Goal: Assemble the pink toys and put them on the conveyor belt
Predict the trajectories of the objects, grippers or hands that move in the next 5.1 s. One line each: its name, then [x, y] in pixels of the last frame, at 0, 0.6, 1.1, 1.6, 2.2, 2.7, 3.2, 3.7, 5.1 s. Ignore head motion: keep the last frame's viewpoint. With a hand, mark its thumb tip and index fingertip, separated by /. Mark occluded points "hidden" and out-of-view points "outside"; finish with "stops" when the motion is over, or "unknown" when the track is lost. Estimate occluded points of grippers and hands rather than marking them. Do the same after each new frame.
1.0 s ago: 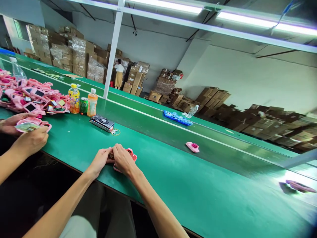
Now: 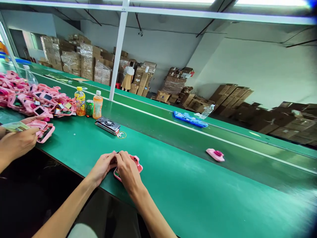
pink toy camera: [129, 168] [124, 171] [124, 171] [124, 171] [124, 164] [127, 168] [128, 171] [128, 170] [127, 174]
small silver battery: [116, 158] [116, 156] [115, 162] [128, 167] [127, 167] [125, 179] [128, 183] [125, 182] [126, 184]
left hand: [120, 151]/[121, 159] [117, 148]/[120, 153] [118, 153]/[123, 155] [126, 157]/[134, 153] [122, 163]/[129, 161] [122, 170]/[126, 175] [122, 175]/[127, 179] [122, 176]/[127, 180] [120, 186]/[126, 177]
right hand: [117, 159]/[114, 159] [128, 170]/[123, 172] unknown

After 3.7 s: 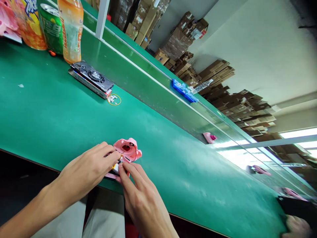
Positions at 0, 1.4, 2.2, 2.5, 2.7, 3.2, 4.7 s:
pink toy camera: [124, 157] [132, 179] outside hidden hidden hidden hidden
small silver battery: [116, 167] [118, 169] [118, 169] [113, 172] [99, 179] hidden hidden
left hand: [113, 162]/[120, 165] [110, 176]/[119, 163] [108, 174]/[118, 166] [110, 178]/[101, 143] [77, 171]/[91, 137] [93, 151]/[116, 147] [147, 159]/[134, 137]
right hand: [123, 179]/[115, 167] [191, 219]/[189, 210] [116, 135]/[129, 143] [110, 148]/[125, 154] [122, 169]/[118, 160] unknown

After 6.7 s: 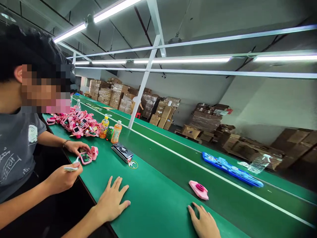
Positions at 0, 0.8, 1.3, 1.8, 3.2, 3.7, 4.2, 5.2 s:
pink toy camera: [88, 156] [113, 188] outside [140, 232] [140, 223] [140, 223] [137, 224] [140, 229]
small silver battery: hidden [109, 175] [132, 237] [133, 206] [126, 197] [136, 215] [137, 214] [130, 228]
left hand: [130, 201]/[128, 185] [110, 174]/[108, 171] [123, 210]/[127, 205] [143, 208]/[145, 210] [134, 194]/[137, 197] [137, 216]/[142, 202] [132, 220]/[137, 190] [132, 214]/[131, 223]
right hand: [188, 205]/[190, 203] [122, 185]/[122, 184] [145, 227]/[144, 210] [138, 201]/[139, 201] unknown

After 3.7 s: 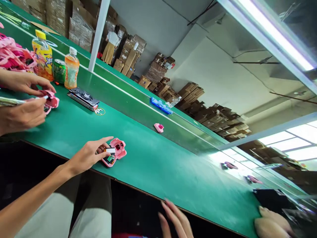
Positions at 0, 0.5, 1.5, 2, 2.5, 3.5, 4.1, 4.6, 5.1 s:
pink toy camera: [113, 152] [110, 154] [111, 155] [113, 153] [111, 154] [112, 131] [114, 143] [117, 136] [118, 130]
small silver battery: [110, 151] [112, 151] [105, 159] [110, 159] [107, 162] hidden hidden hidden hidden
left hand: [111, 152]/[114, 140] [107, 156]/[109, 133] [105, 151]/[105, 156] [102, 164]/[112, 158] [102, 164]/[111, 153] [100, 129]/[108, 124] [103, 144]/[107, 135] unknown
right hand: [150, 197]/[148, 185] [117, 155]/[109, 152] [115, 168]/[106, 159] [111, 166]/[107, 157] unknown

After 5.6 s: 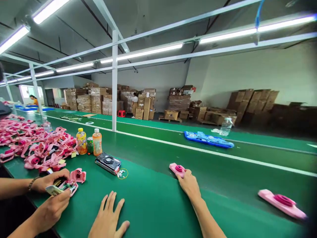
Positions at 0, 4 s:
pink toy camera: [178, 171] [227, 218]
left hand: [126, 222]/[124, 200] [66, 202]/[67, 203]
right hand: [177, 171]/[182, 169] [180, 211]/[184, 201]

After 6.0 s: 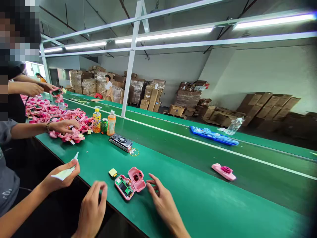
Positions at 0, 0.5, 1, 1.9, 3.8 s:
pink toy camera: [130, 184] [150, 198] [153, 215] [152, 216] hidden
small silver battery: [113, 173] [131, 178] [142, 195] hidden hidden
left hand: [108, 180]/[109, 179] [134, 180]/[133, 179] [150, 197]/[150, 191] [148, 193]/[151, 195] [60, 136]/[85, 138]
right hand: [149, 183]/[147, 176] [166, 194]/[162, 191] [145, 188]/[142, 191] [143, 190]/[141, 195] unknown

